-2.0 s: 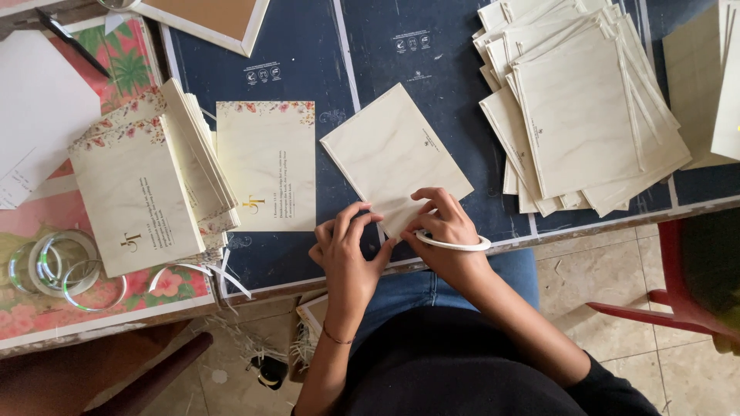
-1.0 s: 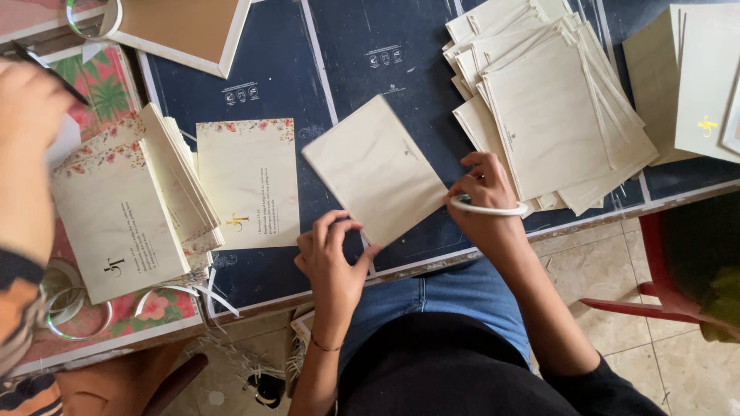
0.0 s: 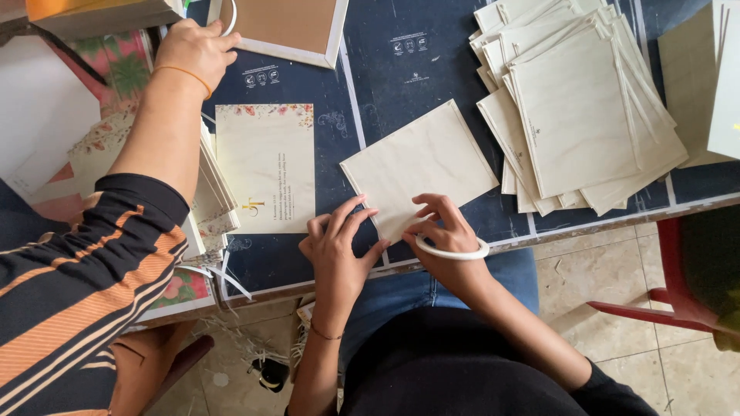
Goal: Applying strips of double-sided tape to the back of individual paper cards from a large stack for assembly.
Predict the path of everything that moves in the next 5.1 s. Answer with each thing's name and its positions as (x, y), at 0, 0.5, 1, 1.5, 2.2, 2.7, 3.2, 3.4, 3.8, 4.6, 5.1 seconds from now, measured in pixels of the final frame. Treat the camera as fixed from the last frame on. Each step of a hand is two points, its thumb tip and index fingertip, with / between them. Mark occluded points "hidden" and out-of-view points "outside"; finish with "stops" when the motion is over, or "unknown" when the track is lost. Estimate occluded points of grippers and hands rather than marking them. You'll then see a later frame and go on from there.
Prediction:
white double-sided tape roll: (451, 247) (472, 231) (542, 194) (502, 220) (516, 235) (536, 283) (661, 221) (665, 234) (610, 229) (479, 273) (458, 250)
cream marbled card: (419, 172) (418, 173) (416, 175) (389, 172) (390, 175) (423, 232) (587, 108) (578, 111) stops
cream marbled card with floral front: (266, 169) (266, 169) (266, 169) (266, 169) (266, 169) (266, 169) (266, 170) (342, 188) (385, 212) (404, 192) (396, 180)
left hand: (388, 243)/(376, 214) (391, 243)/(375, 214) (390, 245)/(375, 215) (372, 223)/(357, 196) (458, 208)/(443, 185) (477, 321)/(476, 240) (327, 193)/(265, 173) (391, 234)/(345, 194) (422, 270)/(371, 212) (367, 239)/(372, 224) (389, 244)/(390, 222)
right hand: (404, 232)/(411, 231) (424, 221)/(430, 219) (494, 184)/(502, 181) (460, 212)/(463, 209) (474, 208)/(478, 209) (489, 267)/(502, 255) (618, 178)/(665, 172) (618, 182)/(669, 175) (556, 187)/(586, 173) (419, 254)/(421, 248) (407, 240)/(411, 234)

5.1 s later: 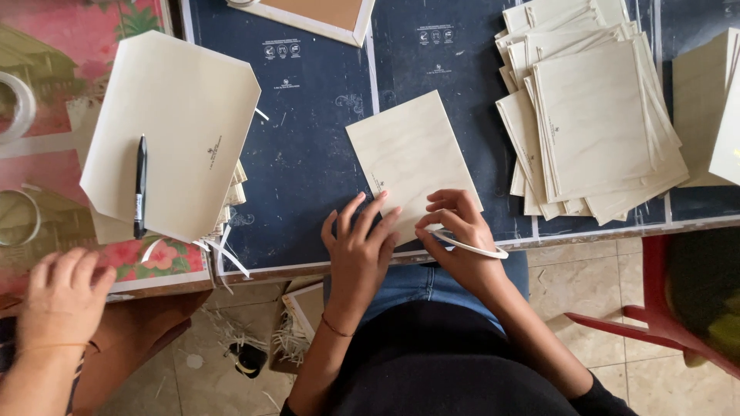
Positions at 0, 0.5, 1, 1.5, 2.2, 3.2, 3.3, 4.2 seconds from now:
white double-sided tape roll: (468, 244) (453, 250) (510, 244) (527, 225) (456, 262) (521, 209) (555, 194) (479, 250)
cream marbled card with floral front: (413, 169) (415, 168) (415, 167) (416, 167) (433, 164) (431, 163) (434, 163) (411, 170)
left hand: (397, 233)/(401, 211) (394, 237)/(392, 226) (398, 243)/(390, 226) (397, 243)/(391, 226) (399, 226)/(389, 203) (404, 237)/(386, 203) (405, 237)/(387, 203) (382, 206)/(362, 181)
right hand: (418, 230)/(422, 224) (405, 248)/(411, 242) (461, 225)/(466, 221) (482, 209)/(492, 208) (403, 250)/(406, 215) (470, 195)/(474, 194) (500, 181)/(508, 177) (439, 236)/(443, 237)

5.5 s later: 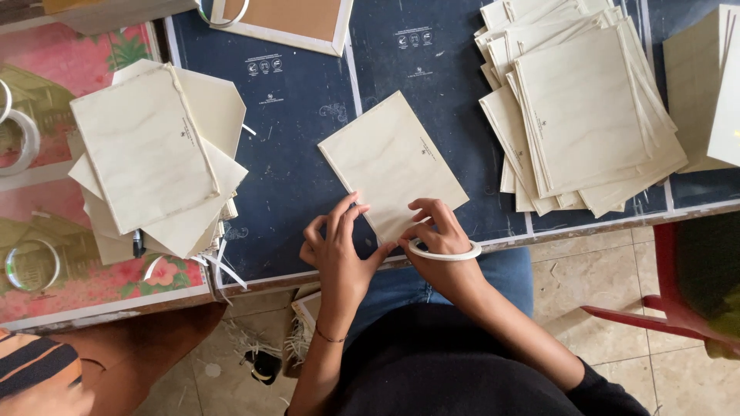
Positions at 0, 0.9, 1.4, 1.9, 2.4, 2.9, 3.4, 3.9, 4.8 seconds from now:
white double-sided tape roll: (445, 250) (509, 217) (434, 263) (445, 254) (444, 245) (549, 203) (508, 222) (500, 230) (539, 290)
cream marbled card with floral front: (393, 169) (398, 167) (419, 173) (419, 176) (419, 176) (419, 177) (396, 176) (393, 176) (418, 214)
left hand: (394, 246)/(368, 211) (387, 243)/(362, 206) (383, 231)/(377, 223) (388, 246)/(375, 223) (388, 247)/(373, 223) (386, 248)/(373, 224) (341, 232)/(320, 211) (451, 214)/(445, 192) (474, 296)/(466, 219)
right hand: (401, 238)/(407, 237) (469, 210)/(476, 205) (388, 255)/(391, 239) (399, 239)/(405, 239) (398, 234)/(405, 234) (497, 192)/(504, 189) (463, 216)/(469, 211) (459, 215)/(465, 214) (494, 263)/(498, 248)

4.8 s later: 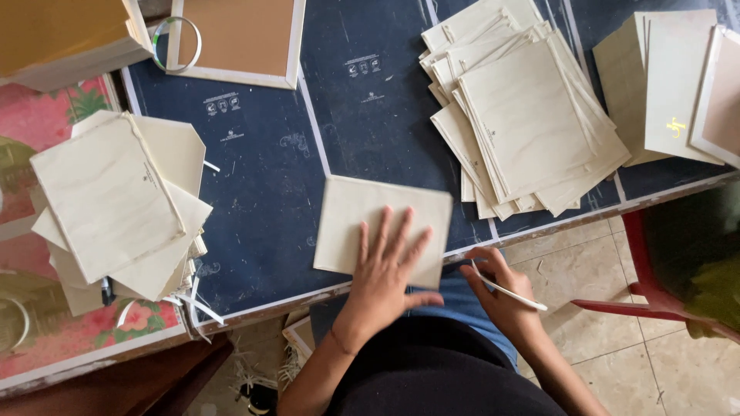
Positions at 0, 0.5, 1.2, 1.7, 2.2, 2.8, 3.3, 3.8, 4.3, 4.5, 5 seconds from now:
white double-sided tape roll: (510, 292) (577, 262) (569, 245) (451, 239) (602, 197) (407, 274) (393, 281) (471, 244) (460, 247) (446, 263) (403, 277)
cream marbled card with floral front: (383, 231) (476, 193) (511, 144) (511, 144) hidden hidden hidden hidden hidden hidden hidden
cream marbled card: (148, 252) (148, 252) (129, 231) (297, 222) (324, 216) (358, 197) (360, 194) (354, 192) (358, 191) (376, 187) (358, 182)
cream marbled card with taped edges: (108, 198) (100, 198) (190, 190) (362, 199) (509, 138) (503, 138) stops
left hand: (446, 306)/(430, 231) (199, 213)/(136, 195) (244, 237)/(222, 208) (383, 269)/(356, 233) (340, 269)/(324, 234) (334, 260)/(331, 257) (339, 269)/(329, 258) (337, 268)/(330, 258) (344, 262)/(332, 253) (322, 242)/(309, 232) (347, 249)/(331, 235)
right hand: (464, 270)/(467, 255) (529, 234)/(558, 219) (526, 205)/(548, 188) (403, 225)/(420, 190) (546, 165)/(588, 133) (358, 268)/(357, 262) (345, 269)/(350, 267) (421, 229)/(429, 227) (422, 230)/(429, 231) (403, 255)/(411, 255) (353, 270)/(347, 242)

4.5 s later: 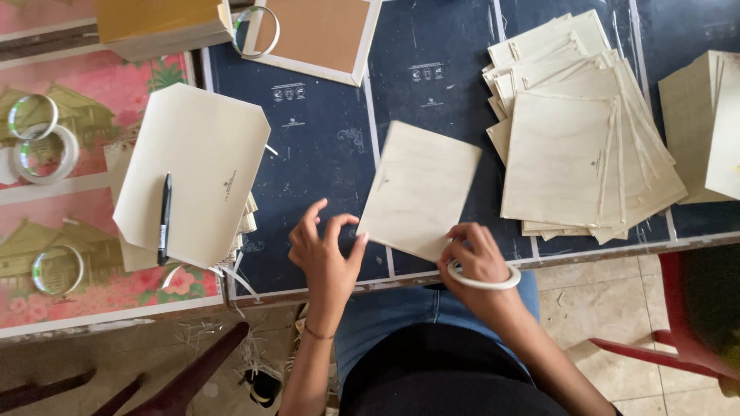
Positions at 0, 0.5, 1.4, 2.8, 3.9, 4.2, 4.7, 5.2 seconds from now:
white double-sided tape roll: (483, 275) (444, 282) (445, 249) (445, 275) (460, 253) (510, 207) (493, 219) (428, 282)
cream marbled card: (420, 192) (404, 185) (404, 182) (395, 186) (391, 187) (390, 187) (390, 183) (383, 191)
left hand: (364, 238)/(354, 226) (388, 248)/(375, 231) (392, 252)/(375, 229) (388, 235)/(381, 234) (404, 262)/(380, 237) (402, 263)/(379, 236) (388, 257)/(363, 228) (365, 245)/(353, 233)
right hand: (441, 261)/(449, 263) (394, 268)/(393, 240) (397, 245)/(410, 241) (395, 269)/(401, 251) (413, 244)/(422, 237) (462, 200)/(470, 197) (459, 210)/(465, 208) (380, 286)/(373, 251)

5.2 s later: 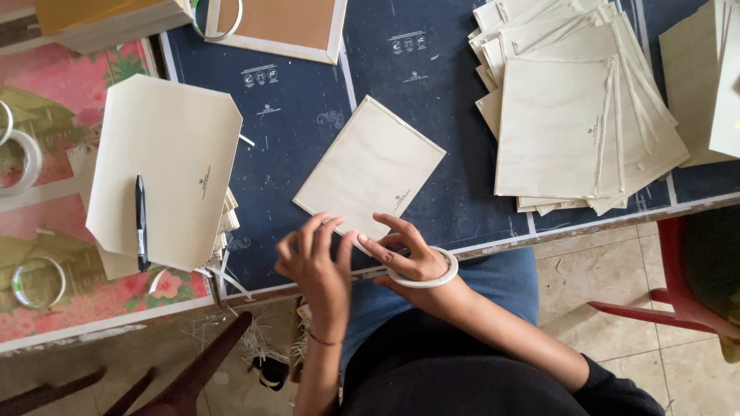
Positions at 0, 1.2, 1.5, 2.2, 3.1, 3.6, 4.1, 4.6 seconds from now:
white double-sided tape roll: (422, 268) (457, 192) (491, 147) (479, 222) (521, 283) (573, 276) (649, 233) (653, 240)
cream marbled card: (369, 176) (366, 174) (366, 174) (360, 184) (362, 186) (466, 199) (570, 136) (552, 141)
large cream sheet with cut corners: (164, 172) (164, 172) (164, 172) (164, 172) (164, 172) (164, 172) (186, 186) (33, 243)
black pen: (141, 222) (141, 222) (141, 222) (141, 222) (141, 222) (141, 222) (168, 213) (30, 271)
left hand: (356, 233)/(342, 222) (371, 246)/(342, 233) (374, 247)/(341, 230) (349, 234)/(327, 220) (434, 220)/(414, 179) (347, 226)/(317, 187) (234, 242)/(198, 214) (48, 293)/(41, 267)
right hand: (373, 275)/(362, 240) (405, 196)/(413, 186) (443, 149)/(448, 148) (437, 211)/(442, 213) (465, 259)/(471, 254) (522, 244)/(555, 237) (600, 190)/(636, 182) (604, 191)/(631, 186)

